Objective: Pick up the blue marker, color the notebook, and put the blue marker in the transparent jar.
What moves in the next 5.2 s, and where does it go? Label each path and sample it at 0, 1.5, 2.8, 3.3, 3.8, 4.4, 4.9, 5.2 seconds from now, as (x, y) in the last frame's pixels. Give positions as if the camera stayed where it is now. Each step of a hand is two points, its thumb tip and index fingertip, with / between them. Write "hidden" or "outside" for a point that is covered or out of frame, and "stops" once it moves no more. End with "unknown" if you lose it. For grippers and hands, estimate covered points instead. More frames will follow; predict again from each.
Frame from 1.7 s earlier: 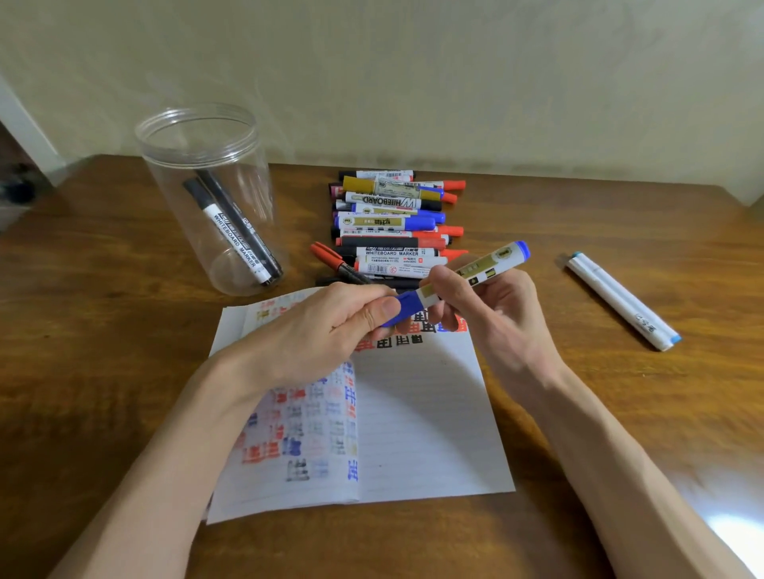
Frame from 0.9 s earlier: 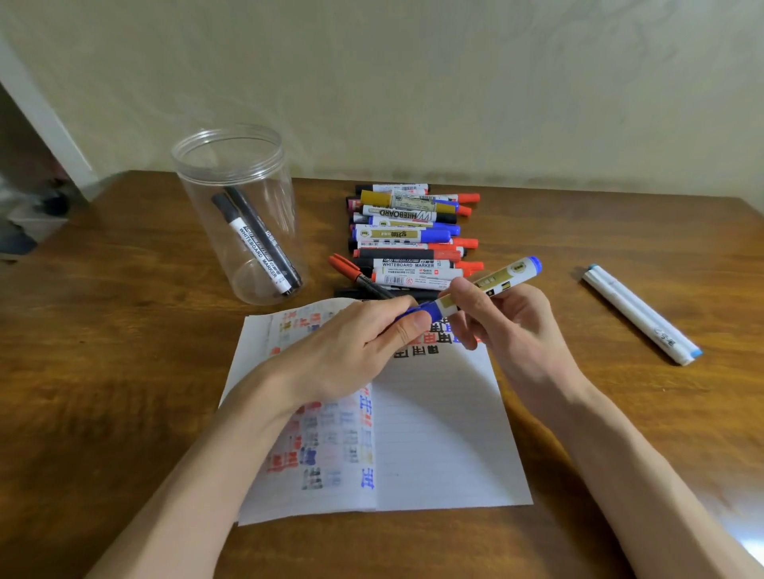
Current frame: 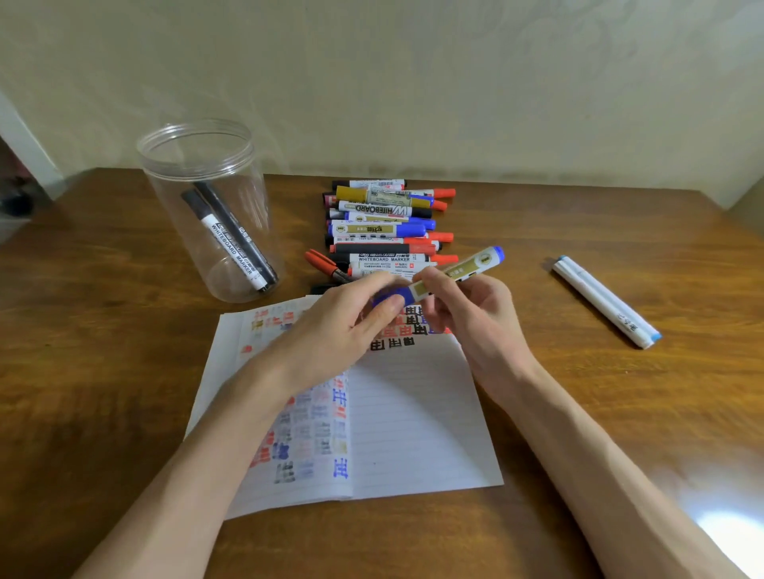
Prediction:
blue marker with white and gold barrel: (439, 279) (476, 297) (470, 301) (471, 301) (477, 300) (468, 304) (471, 302) (478, 300)
blue marker cap: (392, 296) (344, 322) (364, 319) stops
left hand: (407, 302)/(412, 304) (346, 318)/(347, 345) (385, 318)/(374, 321) stops
right hand: (427, 266)/(420, 298) (443, 298)/(448, 321) (435, 307)/(442, 325) (437, 309)/(445, 325) (444, 310)/(451, 326) (432, 311)/(436, 321) (435, 309)/(439, 322) (444, 307)/(446, 318)

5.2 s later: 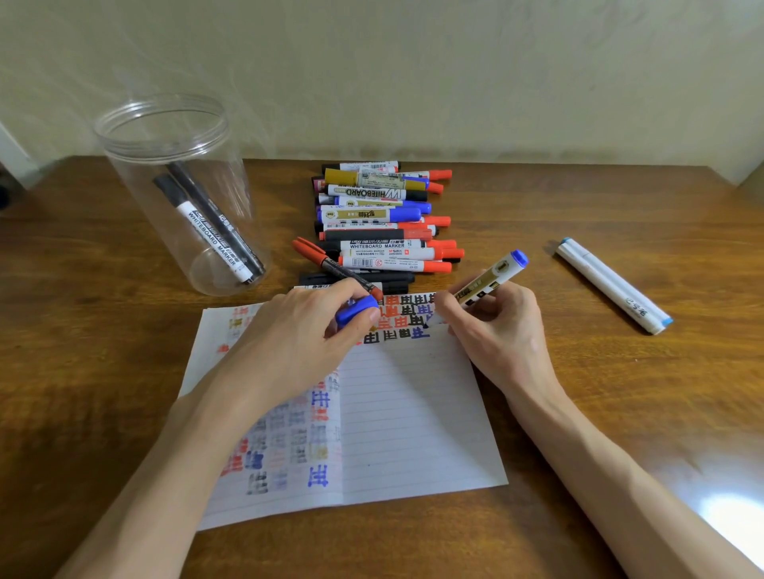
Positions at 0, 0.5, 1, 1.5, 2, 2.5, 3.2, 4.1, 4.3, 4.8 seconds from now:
blue marker with white and gold barrel: (479, 286) (484, 283) (452, 289) (421, 296) (414, 300) (403, 281) outside (185, 195) (209, 218) (209, 218)
blue marker cap: (357, 309) (367, 299) (376, 304) (368, 296) (371, 296) (356, 271) outside (147, 126) (173, 179) (173, 179)
red marker with black barrel: (335, 267) (335, 267) (335, 267) (335, 267) (335, 267) (335, 267) (335, 267) (335, 267) (335, 267) (354, 271)
red marker cap: (309, 249) (309, 249) (309, 249) (309, 249) (309, 249) (309, 249) (309, 249) (309, 249) (309, 249) (319, 264)
left hand: (378, 307)/(368, 310) (386, 306)/(382, 290) (397, 321)/(385, 297) (380, 302)/(383, 289) (370, 304)/(368, 297) (373, 280)/(367, 261) outside (131, 115)/(141, 94) (131, 112)/(151, 114) (292, 197)/(319, 173)
right hand: (443, 295)/(445, 307) (450, 291)/(453, 306) (427, 291)/(430, 293) (442, 291)/(432, 300) (430, 300)/(421, 304) (424, 294)/(413, 271) (355, 269)/(346, 234) (359, 270)/(349, 242) (361, 275)/(350, 249) (365, 268)/(375, 265)

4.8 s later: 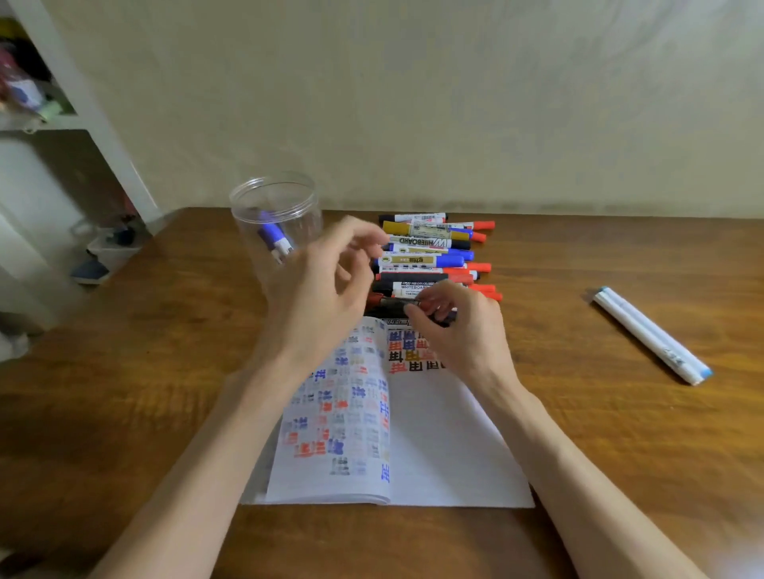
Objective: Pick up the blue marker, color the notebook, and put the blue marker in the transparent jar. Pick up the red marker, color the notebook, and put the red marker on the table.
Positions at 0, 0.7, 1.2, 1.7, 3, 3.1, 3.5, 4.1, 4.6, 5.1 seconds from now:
red marker with black barrel: (403, 308) (475, 312) (509, 307) (525, 339) (528, 338) (528, 338) (518, 341) (521, 341) (525, 339) (495, 333)
red marker cap: (374, 301) (441, 321) (409, 335) (405, 321) (402, 321) (402, 321) (402, 322) (403, 323) (402, 325) (425, 345)
left hand: (362, 251)/(382, 234) (447, 322)/(446, 314) (402, 329)/(414, 338) (401, 323)/(406, 315) (398, 326)/(401, 312) (399, 326)/(402, 312) (399, 327)/(402, 313) (401, 328)/(401, 314) (403, 329)/(403, 315) (423, 354)/(430, 330)
right hand: (412, 306)/(420, 304) (495, 290)/(484, 313) (513, 292)/(495, 303) (492, 341)/(492, 347) (493, 341)/(496, 347) (494, 340)/(500, 348) (486, 339)/(489, 345) (488, 341)/(491, 349) (491, 340)/(494, 348) (480, 334)/(483, 331)

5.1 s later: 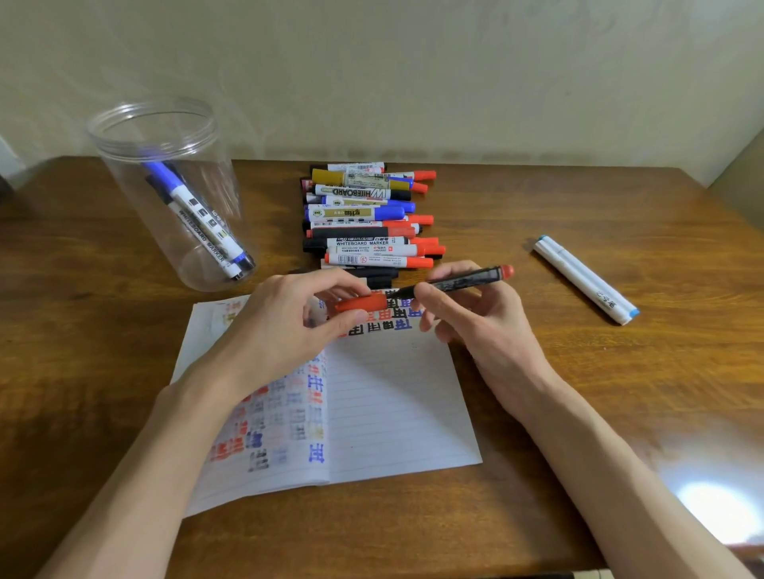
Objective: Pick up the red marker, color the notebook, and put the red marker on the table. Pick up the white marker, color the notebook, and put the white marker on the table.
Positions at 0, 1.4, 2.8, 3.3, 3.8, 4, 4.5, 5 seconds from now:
red marker with black barrel: (439, 285) (513, 267) (559, 285) stops
red marker cap: (362, 304) (488, 246) (535, 260) stops
white marker with black ends: (358, 284) (358, 284) (343, 282) (337, 248) (393, 245) (396, 249) (402, 256) (405, 262)
black marker cap: (378, 283) (378, 283) (380, 281) (382, 268) (349, 287) (355, 292) stops
left hand: (363, 316)/(370, 288) (360, 298)/(367, 251) (322, 287)/(329, 254) (351, 285)/(349, 266) (359, 291)/(376, 247) (371, 306)/(371, 263) (363, 290)/(373, 294) (369, 295)/(373, 300)
right hand: (424, 289)/(428, 286) (500, 265)/(502, 254) (378, 285)/(385, 270) (389, 269)/(383, 249) (372, 269)/(367, 274) (383, 265)/(381, 267) (388, 256)/(385, 284) (390, 252)/(381, 261)

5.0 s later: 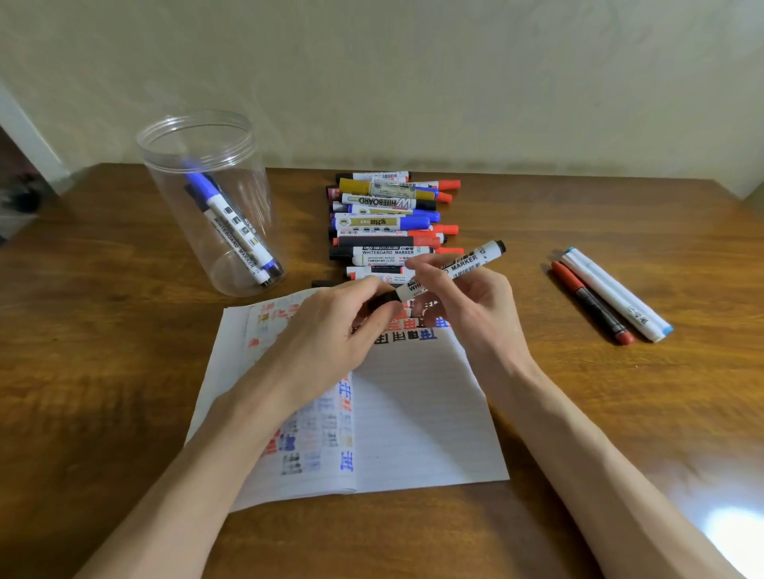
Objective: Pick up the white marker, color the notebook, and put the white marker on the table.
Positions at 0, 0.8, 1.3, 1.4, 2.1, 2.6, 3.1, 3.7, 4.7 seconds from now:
white marker with black ends: (438, 276) (436, 269) (433, 283) (442, 286) (412, 268) (427, 252) (385, 273) (377, 296) (378, 314)
black marker cap: (383, 300) (386, 303) (388, 306) (385, 303) (362, 284) (390, 293) (451, 272) (413, 287) (407, 308)
left hand: (397, 306)/(400, 310) (392, 294)/(380, 331) (404, 306)/(376, 326) (408, 313)/(381, 333) (379, 287)/(381, 293) (383, 275)/(370, 255) (370, 285)/(365, 264) (397, 301)/(386, 284) (392, 308)/(399, 345)
right hand: (420, 263)/(409, 272) (434, 261)/(415, 266) (418, 226)/(444, 267) (415, 238)/(455, 271) (428, 238)/(415, 257) (430, 234)/(407, 255) (421, 258)/(420, 282) (416, 265)/(447, 313) (408, 282)/(440, 315)

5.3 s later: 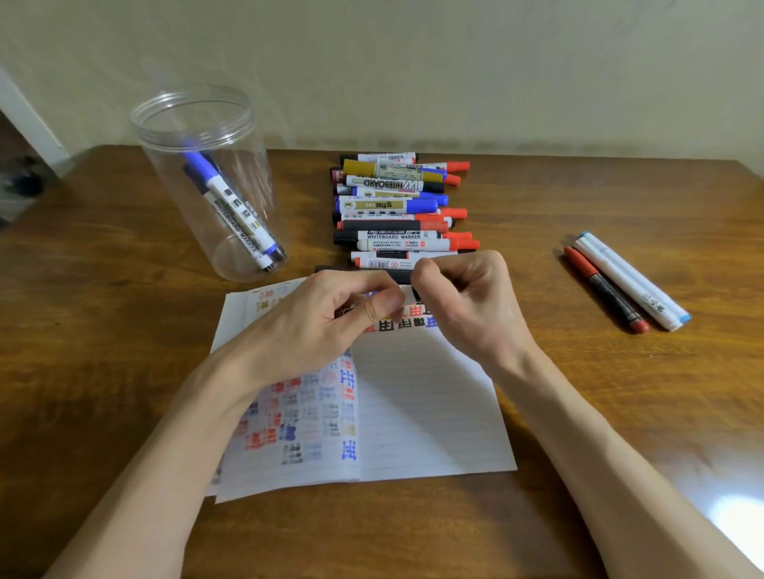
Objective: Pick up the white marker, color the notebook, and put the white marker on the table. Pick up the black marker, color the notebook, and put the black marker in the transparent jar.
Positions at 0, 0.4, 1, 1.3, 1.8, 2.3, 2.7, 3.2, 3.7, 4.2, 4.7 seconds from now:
white marker with black ends: (382, 298) (384, 288) (308, 260) (336, 265) (363, 273) (368, 282) (436, 256) (467, 252) (519, 238) (532, 277) (513, 281)
black marker cap: (418, 293) (447, 277) (519, 235) hidden hidden hidden (366, 308) (357, 305) (355, 292) (380, 290) (381, 296)
left hand: (398, 293)/(400, 322) (412, 289)/(407, 286) (317, 252)/(322, 287) (365, 272)/(365, 259) (391, 290)/(389, 256) (383, 310)/(382, 235) (381, 320)/(381, 262) (382, 297)/(368, 283) (373, 287)/(360, 267) (393, 299)/(388, 282) (390, 309)/(394, 289)
right hand: (420, 273)/(457, 306) (418, 258)/(442, 301) (521, 213)/(540, 262) (431, 251)/(436, 264) (394, 275)/(386, 298) (384, 285)/(376, 287) (441, 232)/(428, 255) (479, 224)/(475, 222) (479, 222)/(481, 245) (477, 276)/(492, 293) (460, 286)/(478, 302)

